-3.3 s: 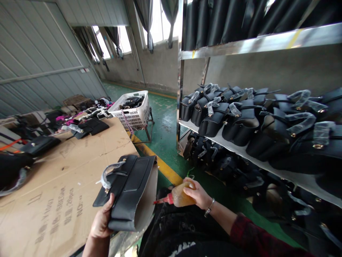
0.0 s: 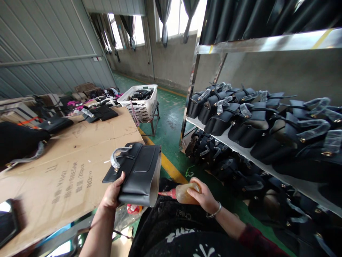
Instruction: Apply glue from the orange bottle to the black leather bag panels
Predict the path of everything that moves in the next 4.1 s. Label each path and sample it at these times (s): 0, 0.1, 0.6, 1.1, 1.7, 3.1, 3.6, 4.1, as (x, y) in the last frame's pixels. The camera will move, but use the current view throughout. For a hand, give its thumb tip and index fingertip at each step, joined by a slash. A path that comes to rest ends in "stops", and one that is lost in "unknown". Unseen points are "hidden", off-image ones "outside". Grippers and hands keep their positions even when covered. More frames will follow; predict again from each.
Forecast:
black leather handbag: (137, 174) (137, 174) (137, 173) (137, 173) (124, 146) (134, 158) stops
orange glue bottle with red nozzle: (185, 193) (186, 195) (185, 195) (188, 201) (193, 187) (182, 180) (183, 177) (185, 188)
right hand: (187, 188)/(190, 187) (189, 190)/(192, 189) (186, 190)/(190, 189) (192, 192)/(191, 194) (198, 181)/(194, 181) (184, 173)/(183, 174) (185, 172)/(185, 173) (189, 177)/(182, 179)

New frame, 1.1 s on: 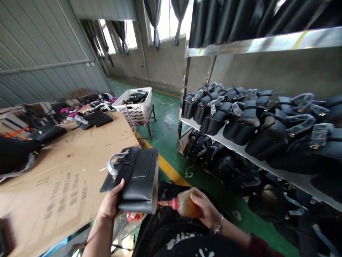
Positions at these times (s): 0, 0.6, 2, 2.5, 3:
black leather handbag: (135, 179) (120, 152) (131, 163) stops
orange glue bottle with red nozzle: (187, 204) (192, 190) (180, 182) (181, 180) (184, 190)
left hand: (126, 180)/(130, 179) (118, 169)/(114, 161) (119, 184)/(116, 184) (122, 183)/(117, 183) (124, 181)/(120, 177)
right hand: (190, 195)/(190, 197) (196, 182)/(192, 183) (182, 176)/(182, 176) (183, 175)/(184, 175) (187, 179)/(180, 181)

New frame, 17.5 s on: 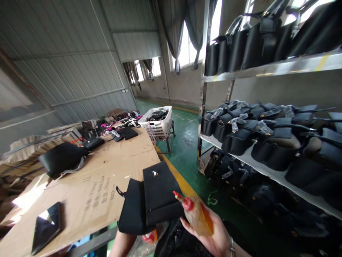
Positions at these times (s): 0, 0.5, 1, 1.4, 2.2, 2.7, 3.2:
black leather handbag: hidden (151, 199) (150, 188) stops
orange glue bottle with red nozzle: (197, 216) (192, 219) (198, 209) (203, 199) (196, 206) (197, 207) (198, 196)
right hand: (201, 203)/(195, 200) (195, 206)/(190, 205) (204, 199)/(195, 198) (203, 194)/(208, 196) (198, 202)/(200, 200) (199, 202)/(200, 200) (199, 192)/(202, 192)

